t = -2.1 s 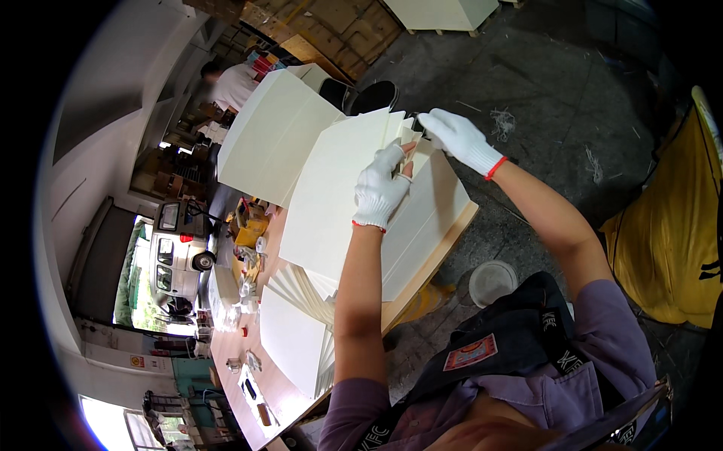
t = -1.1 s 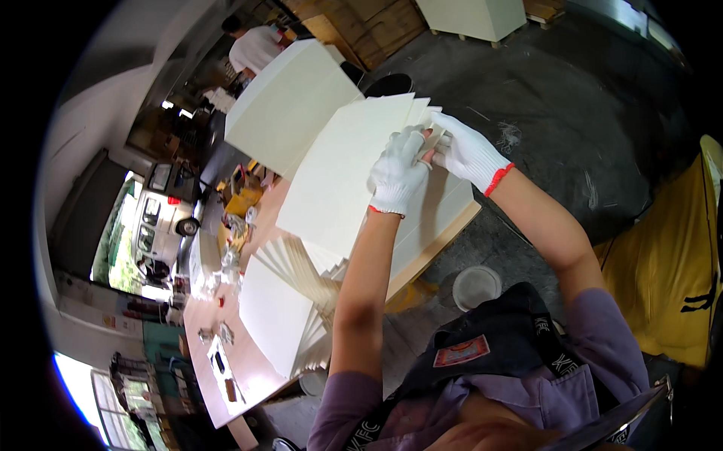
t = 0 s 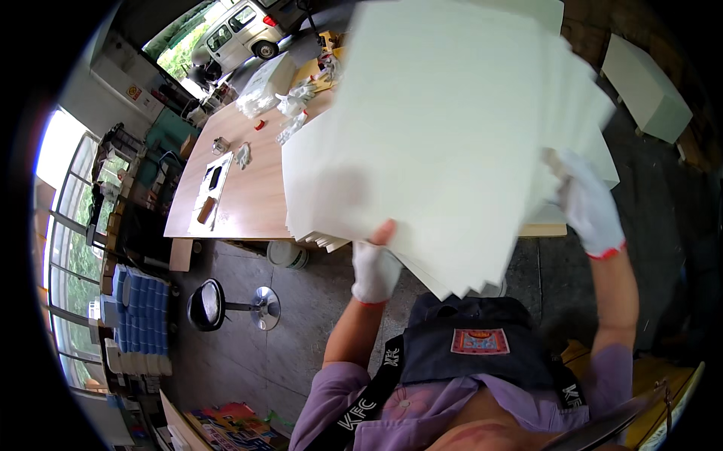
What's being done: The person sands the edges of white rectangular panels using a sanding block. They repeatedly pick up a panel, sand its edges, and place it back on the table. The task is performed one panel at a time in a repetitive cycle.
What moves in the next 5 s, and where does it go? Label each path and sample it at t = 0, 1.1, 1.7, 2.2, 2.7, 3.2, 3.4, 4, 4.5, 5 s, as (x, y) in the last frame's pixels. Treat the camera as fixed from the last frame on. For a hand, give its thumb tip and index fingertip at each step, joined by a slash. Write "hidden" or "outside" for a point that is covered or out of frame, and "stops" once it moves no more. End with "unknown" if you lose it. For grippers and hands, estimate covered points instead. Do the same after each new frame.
fanned bundle of white sheets: (441, 147) (335, 163) (343, 167) stops
left hand: (388, 222)/(392, 207) (316, 224)/(320, 218) (562, 178)/(577, 166) (579, 155)/(584, 148) (586, 164)/(592, 148) (588, 159)/(596, 146) (585, 167)/(592, 150) (587, 163)/(591, 152) (591, 154)/(597, 148) (582, 167)/(589, 150)
right hand: (554, 171)/(541, 157) (382, 182)/(381, 192) (628, 179)/(620, 187) (610, 146)/(612, 159) (623, 149)/(610, 157) stops

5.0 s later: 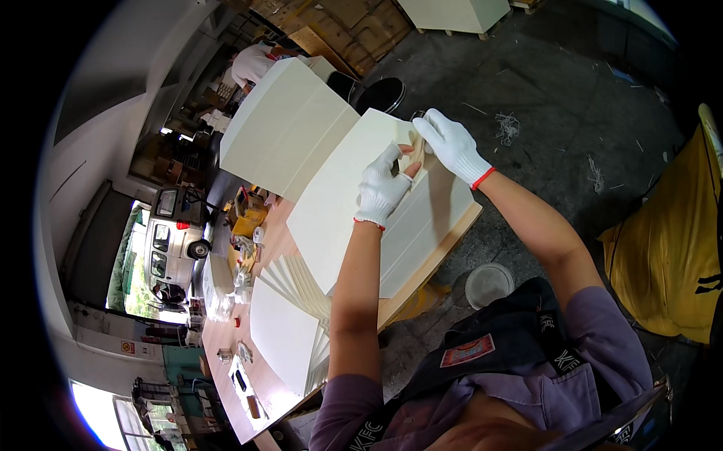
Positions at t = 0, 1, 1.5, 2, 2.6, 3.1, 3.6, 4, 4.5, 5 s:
left hand: (414, 168)/(406, 149) (411, 159)/(409, 136) (417, 164)/(412, 142) (417, 166)/(415, 148) (418, 166)/(415, 149) (418, 163)/(416, 147) (420, 172)/(423, 146) (415, 163)/(416, 144) stops
right hand: (417, 120)/(428, 133) (417, 137)/(428, 134) (423, 124)/(430, 134) (425, 124)/(430, 133) (426, 122)/(437, 136) (427, 123)/(436, 137) (436, 119)/(443, 131) (434, 150)/(447, 138) (425, 125)/(425, 132) (428, 125)/(428, 131)

